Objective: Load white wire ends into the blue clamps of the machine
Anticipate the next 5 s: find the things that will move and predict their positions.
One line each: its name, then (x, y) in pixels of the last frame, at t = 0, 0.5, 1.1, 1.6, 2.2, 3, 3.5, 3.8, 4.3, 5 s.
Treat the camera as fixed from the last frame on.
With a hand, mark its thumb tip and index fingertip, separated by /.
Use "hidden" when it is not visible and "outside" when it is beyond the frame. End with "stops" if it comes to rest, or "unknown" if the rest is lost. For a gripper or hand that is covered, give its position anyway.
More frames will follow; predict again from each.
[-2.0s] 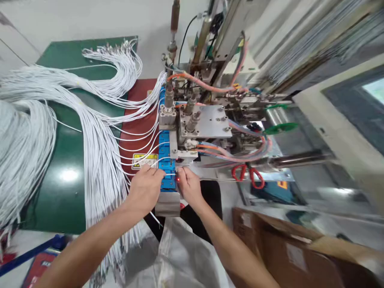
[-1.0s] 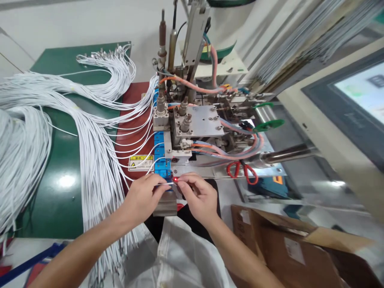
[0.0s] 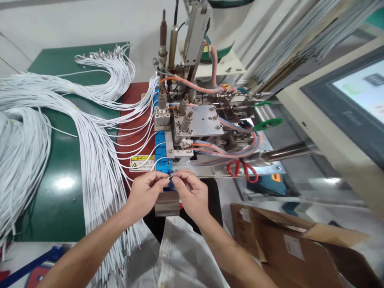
white cable: (167, 178) (166, 177) (168, 189) (167, 180) (168, 179) (166, 174) (164, 175) (164, 175) (164, 175) (152, 164)
left hand: (166, 179)/(169, 180) (166, 178)/(167, 182) (167, 190)/(171, 196) (167, 182)/(168, 181) (168, 181)/(167, 172) (155, 175)/(162, 176) (156, 175)/(162, 176) (156, 176)/(162, 177) (154, 179)/(160, 176) (141, 214)/(140, 219)
right hand: (174, 178)/(172, 179) (172, 176)/(171, 182) (174, 188)/(174, 193) (174, 179)/(172, 181) (176, 179)/(174, 183) (177, 173)/(177, 179) (175, 169)/(176, 177) (177, 170)/(179, 181) (177, 170)/(180, 181) (200, 168)/(193, 179)

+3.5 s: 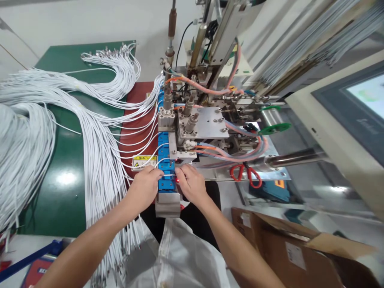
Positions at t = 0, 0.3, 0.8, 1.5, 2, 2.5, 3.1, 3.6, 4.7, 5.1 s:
white cable: (167, 175) (165, 175) (167, 177) (158, 164) stops
white cable: hidden hidden hidden hidden (155, 220) (179, 188) (178, 184) (176, 180) (176, 184) (174, 179)
left hand: (158, 175)/(165, 176) (158, 176)/(164, 177) (156, 179)/(162, 176) (142, 213)/(140, 218) (152, 212)/(148, 215) (178, 189)/(184, 177) (175, 185)/(179, 185) (171, 184)/(172, 183) (171, 186)/(176, 189) (172, 180)/(172, 181)
right hand: (178, 170)/(178, 178) (180, 171)/(181, 182) (179, 171)/(182, 182) (203, 171)/(196, 181) (201, 179)/(193, 189) (190, 184)/(186, 186) (184, 183)/(181, 185) (180, 181)/(178, 185) (182, 183)/(179, 188) (179, 182)/(177, 189)

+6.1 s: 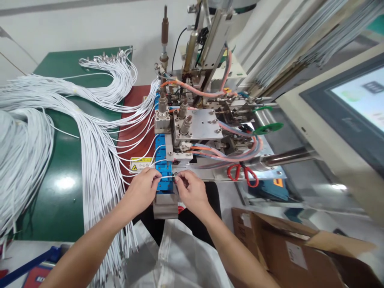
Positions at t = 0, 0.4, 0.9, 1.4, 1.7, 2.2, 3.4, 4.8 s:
white cable: (166, 177) (165, 177) (164, 177) (149, 169) stops
white cable: hidden hidden hidden hidden (157, 224) (168, 202) (172, 186) (169, 181)
left hand: (157, 178)/(162, 180) (156, 177)/(162, 180) (155, 179)/(161, 179) (136, 226)/(132, 230) (154, 216)/(149, 219) (157, 201)/(167, 202) (171, 188)/(174, 190) (165, 184)/(168, 178)
right hand: (177, 178)/(175, 181) (178, 173)/(177, 179) (179, 169)/(181, 180) (197, 174)/(190, 185) (197, 177)/(190, 190) (195, 193)/(181, 194) (179, 185)/(176, 190) (179, 180)/(177, 183)

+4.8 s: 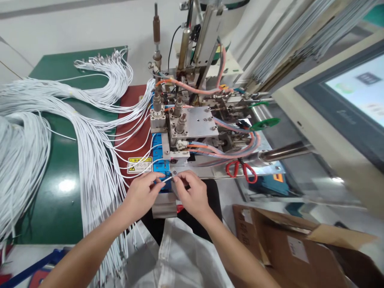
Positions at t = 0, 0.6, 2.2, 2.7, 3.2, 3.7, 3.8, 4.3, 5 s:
white cable: (166, 180) (161, 176) (149, 166) stops
white cable: hidden hidden (150, 230) (171, 184) (171, 184) (170, 181) (170, 181) (168, 179) (168, 178)
left hand: (162, 183)/(165, 177) (153, 177)/(159, 178) (149, 219)/(145, 227) (170, 189)/(176, 183) (171, 185)/(174, 189) (171, 182)/(173, 184) (170, 182)/(173, 183) (167, 182)/(170, 183) (168, 182)/(167, 185)
right hand: (177, 179)/(175, 182) (176, 175)/(174, 179) (196, 172)/(191, 185) (183, 184)/(179, 187) (180, 181)/(176, 185) (176, 180)/(174, 182) (176, 180)/(173, 182) (175, 181)/(173, 183) (173, 178)/(171, 183)

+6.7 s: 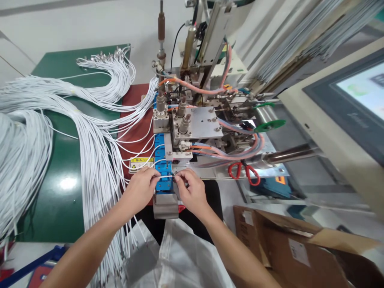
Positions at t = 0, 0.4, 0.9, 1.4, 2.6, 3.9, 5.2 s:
white cable: (165, 177) (164, 176) (164, 177) (164, 177) (153, 164) stops
white cable: hidden hidden hidden hidden (176, 188) (173, 180) (172, 181)
left hand: (158, 177)/(162, 178) (156, 176)/(161, 179) (156, 176)/(161, 179) (155, 179)/(161, 177) (178, 192)/(180, 182) (170, 183)/(173, 184) (169, 184)/(171, 185)
right hand: (178, 177)/(176, 181) (178, 176)/(176, 181) (176, 171)/(177, 182) (181, 169)/(180, 178) (187, 188)/(182, 191) (178, 180)/(175, 183) (178, 180)/(176, 183)

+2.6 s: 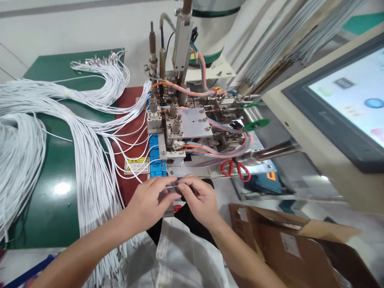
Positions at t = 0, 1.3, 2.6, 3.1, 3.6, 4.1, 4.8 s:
white cable: (170, 186) (167, 179) (167, 180) (167, 185) (165, 177) stops
left hand: (172, 190)/(174, 180) (164, 182)/(167, 182) (164, 183)/(166, 184) (164, 186)/(167, 189) (163, 179)/(165, 182) (163, 181)/(167, 184) (162, 181)/(166, 181)
right hand: (180, 185)/(176, 189) (172, 178)/(170, 181) (171, 179)/(170, 182) (170, 182)/(168, 187) (169, 175)/(168, 181) (171, 176)/(171, 183) (169, 178)/(167, 181)

